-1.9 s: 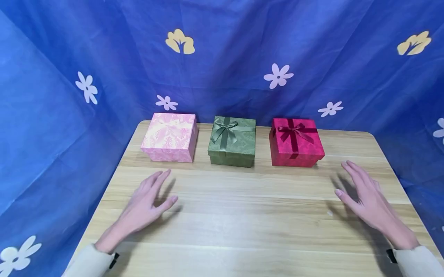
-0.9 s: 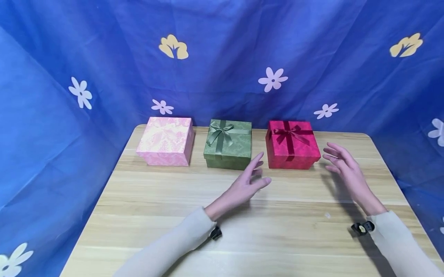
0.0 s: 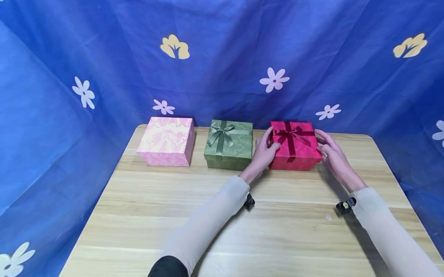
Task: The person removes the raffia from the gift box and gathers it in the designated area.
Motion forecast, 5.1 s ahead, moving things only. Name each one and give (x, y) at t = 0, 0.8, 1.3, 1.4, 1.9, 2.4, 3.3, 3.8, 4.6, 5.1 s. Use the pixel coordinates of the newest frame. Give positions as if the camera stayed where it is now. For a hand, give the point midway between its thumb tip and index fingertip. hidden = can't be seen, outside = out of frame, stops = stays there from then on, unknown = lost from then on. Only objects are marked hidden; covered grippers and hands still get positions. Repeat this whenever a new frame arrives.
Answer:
red gift box lid with ribbon bow: (296, 141) (296, 141) (299, 137) (299, 136) (303, 136) (307, 142) (314, 153) (321, 166) (309, 190) (302, 193)
left hand: (264, 134) (264, 133) (266, 129) (267, 128) (268, 130) (272, 144) (275, 154) (275, 161) (275, 188) (272, 195)
right hand: (307, 137) (304, 135) (307, 132) (308, 131) (315, 131) (319, 146) (328, 161) (331, 177) (327, 190) (319, 199)

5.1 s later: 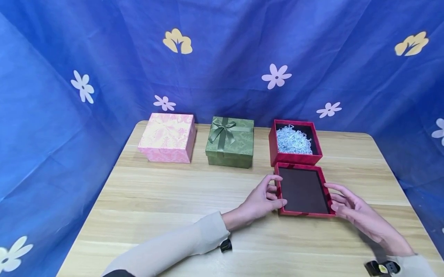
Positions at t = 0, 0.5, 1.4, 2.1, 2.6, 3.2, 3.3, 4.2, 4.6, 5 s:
bunch of light blue raffia: (293, 141) (293, 141) (293, 141) (293, 141) (293, 141) (291, 135) (291, 136) (287, 134) (288, 133) (295, 129)
left hand: (274, 192) (271, 192) (270, 188) (271, 151) (276, 138) (277, 134) stops
right hand: (319, 196) (315, 195) (311, 190) (319, 147) (294, 127) (274, 133) (273, 135) (267, 138) (271, 136) (280, 127)

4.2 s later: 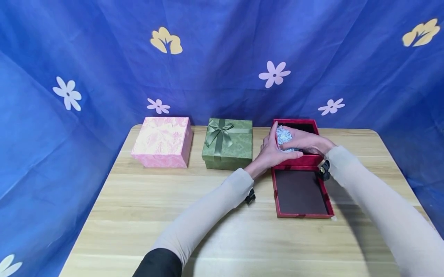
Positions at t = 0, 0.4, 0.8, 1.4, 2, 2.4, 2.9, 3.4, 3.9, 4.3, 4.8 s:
bunch of light blue raffia: (286, 138) (288, 137) (294, 134) (310, 122) (347, 111) (356, 123) (347, 133) (343, 135) (339, 137) (338, 137) (342, 136)
left hand: (278, 135) (277, 135) (278, 134) (278, 135) (278, 135) (278, 136) (279, 136) (279, 136) (278, 137) (275, 135) (266, 121)
right hand: (267, 139) (271, 137) (280, 126) (299, 109) (335, 100) (345, 112) (340, 120) unknown

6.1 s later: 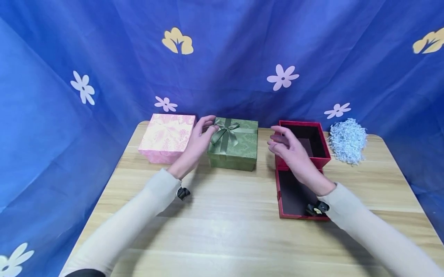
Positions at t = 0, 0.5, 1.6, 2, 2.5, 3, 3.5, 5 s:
green gift box lid with ribbon bow: (233, 138) (233, 139) (233, 137) (234, 136) (234, 132) (232, 133) (234, 137) (234, 179)
left hand: (205, 121) (202, 130) (202, 129) (202, 127) (198, 125) (197, 133) (196, 136) (192, 171)
right hand: (261, 136) (245, 139) (245, 137) (246, 134) (247, 130) (246, 135) (248, 137) (254, 174)

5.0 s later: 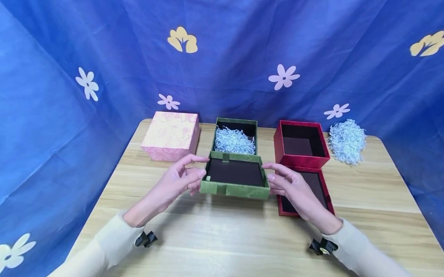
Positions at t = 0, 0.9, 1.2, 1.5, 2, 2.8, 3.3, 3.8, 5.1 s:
green gift box lid with ribbon bow: (235, 175) (231, 184) (231, 186) (230, 187) stops
bunch of light blue raffia: (234, 142) (234, 142) (234, 142) (234, 142) (234, 142) (234, 142) (234, 142) (234, 142) (224, 138)
left hand: (195, 167) (194, 186) (195, 189) (195, 189) (197, 188) (194, 166) (198, 150) (205, 141) (213, 133)
right hand: (254, 171) (243, 192) (241, 193) (240, 193) (240, 191) (248, 171) (248, 148) (232, 127) (210, 136)

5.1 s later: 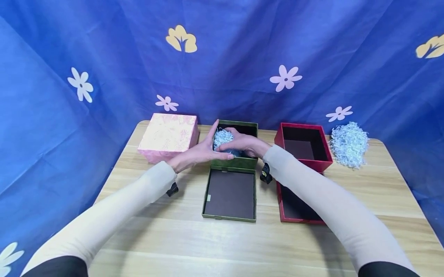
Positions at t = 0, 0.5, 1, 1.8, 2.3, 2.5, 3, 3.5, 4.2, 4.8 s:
bunch of light blue raffia: (224, 141) (221, 141) (221, 140) (224, 139) (226, 137) (228, 135) (235, 129) (247, 121) (274, 117) (309, 120)
right hand: (210, 139) (202, 149) (204, 148) (208, 141) (210, 136) (211, 133) (218, 125) (231, 116) (259, 112) (297, 115)

